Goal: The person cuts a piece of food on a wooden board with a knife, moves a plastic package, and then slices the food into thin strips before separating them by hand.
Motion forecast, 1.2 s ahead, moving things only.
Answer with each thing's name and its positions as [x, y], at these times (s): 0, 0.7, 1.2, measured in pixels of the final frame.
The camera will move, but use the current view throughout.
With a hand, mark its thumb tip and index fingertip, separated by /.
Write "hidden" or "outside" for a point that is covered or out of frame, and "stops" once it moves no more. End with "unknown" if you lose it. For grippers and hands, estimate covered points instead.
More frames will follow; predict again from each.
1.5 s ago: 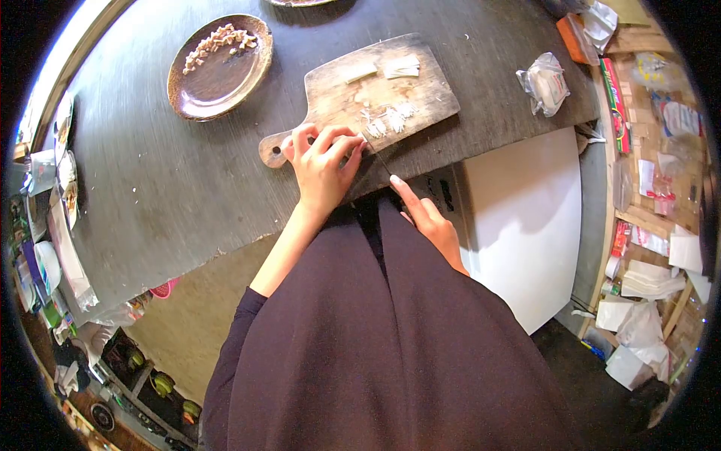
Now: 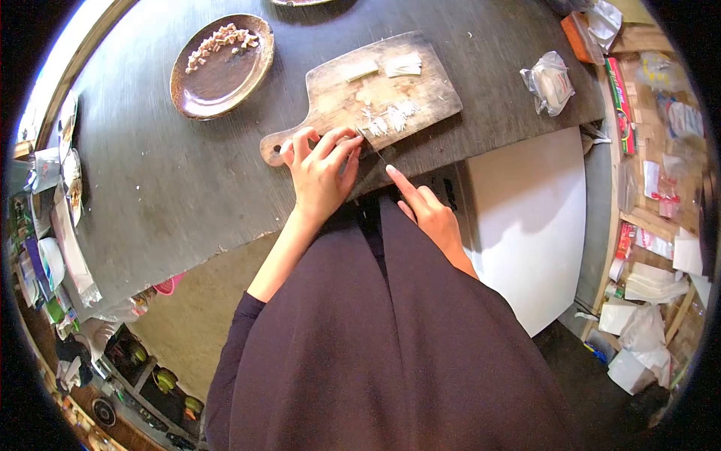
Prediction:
kitchen knife: [380, 157] [397, 156] [413, 134]
left hand: [355, 152]/[358, 141] [361, 153]/[366, 140] [342, 135]/[343, 127]
right hand: [398, 204]/[390, 168] [415, 208]/[411, 170] [435, 185]/[428, 147]

